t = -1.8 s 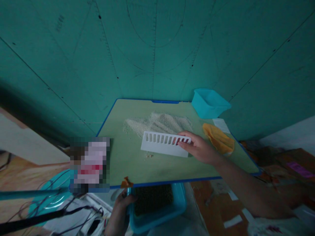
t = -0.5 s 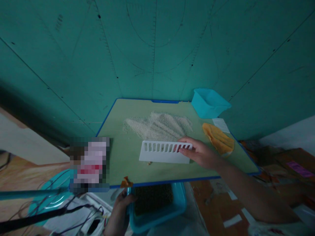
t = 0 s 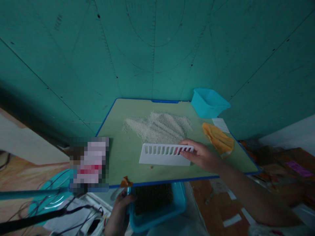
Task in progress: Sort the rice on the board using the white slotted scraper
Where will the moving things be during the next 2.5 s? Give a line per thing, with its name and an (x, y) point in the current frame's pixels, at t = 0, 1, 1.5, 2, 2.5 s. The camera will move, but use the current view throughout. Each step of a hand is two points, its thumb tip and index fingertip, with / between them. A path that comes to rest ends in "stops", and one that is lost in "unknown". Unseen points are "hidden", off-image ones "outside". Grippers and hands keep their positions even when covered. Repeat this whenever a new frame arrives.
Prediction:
white slotted scraper: (166, 154) (176, 173) (180, 152) (171, 155) (173, 163)
left hand: (138, 196)/(137, 188) (136, 197)/(137, 188) (135, 195)/(133, 188) (134, 196)/(131, 185) (133, 203)/(128, 189)
right hand: (181, 153)/(175, 150) (192, 175)/(186, 174) (189, 156)/(185, 156) (181, 155)/(178, 156) (183, 163)/(180, 163)

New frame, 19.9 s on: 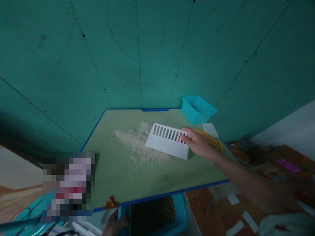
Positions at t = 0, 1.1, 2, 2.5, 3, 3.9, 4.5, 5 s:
white slotted scraper: (168, 140) (167, 155) (175, 164) (168, 177) (189, 143) (197, 155) (208, 169) (195, 161)
pile of white rice: (143, 146) (149, 142) stops
blue plastic tub of beans: (154, 216) (153, 218) (150, 222) (150, 222) (151, 220) (155, 219) (164, 217) (160, 218)
left hand: (129, 214)/(127, 211) (127, 218)/(127, 213) (129, 217)/(127, 211) (128, 221)/(129, 212) (132, 217)/(132, 207) (135, 216)/(136, 207) (145, 213)/(145, 203) (141, 214)/(141, 204)
right hand: (180, 136)/(178, 135) (179, 150)/(176, 150) (190, 158)/(187, 158) (181, 166)/(178, 167) (205, 144)/(203, 141) (212, 150)/(210, 149) (223, 160)/(219, 160) (207, 151)/(203, 151)

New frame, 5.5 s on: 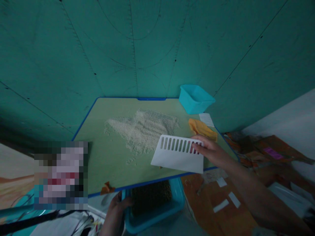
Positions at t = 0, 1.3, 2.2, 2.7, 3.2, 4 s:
white slotted scraper: (178, 153) (192, 117) (166, 115) (155, 114) (159, 112) (143, 126)
blue plastic tub of beans: (153, 202) (148, 204) stops
left hand: (136, 202)/(134, 190) (131, 201)/(128, 196) (127, 202)/(126, 196) (128, 201)/(126, 197) (127, 201)/(127, 195) (128, 202)/(129, 193)
right hand: (191, 144)/(188, 145) (203, 113)/(204, 115) (175, 112)/(174, 114) (167, 114)/(165, 113) (170, 109)/(167, 108) (157, 132)/(151, 129)

